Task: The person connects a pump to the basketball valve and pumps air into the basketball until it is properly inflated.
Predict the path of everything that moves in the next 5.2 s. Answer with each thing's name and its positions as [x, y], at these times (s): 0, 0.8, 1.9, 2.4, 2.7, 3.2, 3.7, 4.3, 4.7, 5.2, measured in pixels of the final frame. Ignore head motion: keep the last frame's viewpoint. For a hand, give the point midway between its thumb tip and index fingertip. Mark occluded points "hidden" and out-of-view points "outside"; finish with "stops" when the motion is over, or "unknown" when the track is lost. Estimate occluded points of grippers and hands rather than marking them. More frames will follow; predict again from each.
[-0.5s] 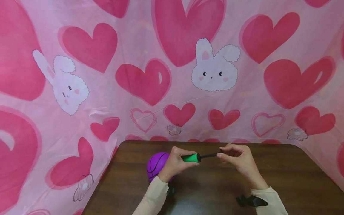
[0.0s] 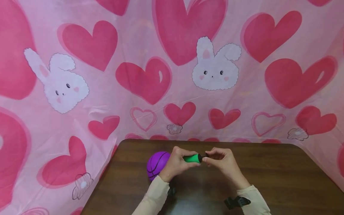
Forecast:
left hand: [200, 161] [197, 162] [171, 160] [169, 159] [168, 158] [168, 158] [168, 158] [170, 160] [172, 164] [174, 166]
right hand: [205, 158] [206, 157] [208, 156] [208, 158] [209, 154] [183, 158] [173, 161] [172, 163] [174, 165] [178, 167]

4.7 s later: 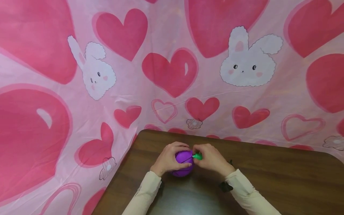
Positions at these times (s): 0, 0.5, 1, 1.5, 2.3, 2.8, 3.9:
small purple basketball: [181, 162] [184, 164] [185, 164] [186, 165] [185, 163] [184, 163] [192, 166]
green hand pump with black plunger: [210, 159] [213, 161] [217, 163] [220, 164] [239, 163] [241, 164] [242, 170]
right hand: [195, 161] [198, 163] [203, 166] [204, 166] [222, 164] [225, 166] [227, 172]

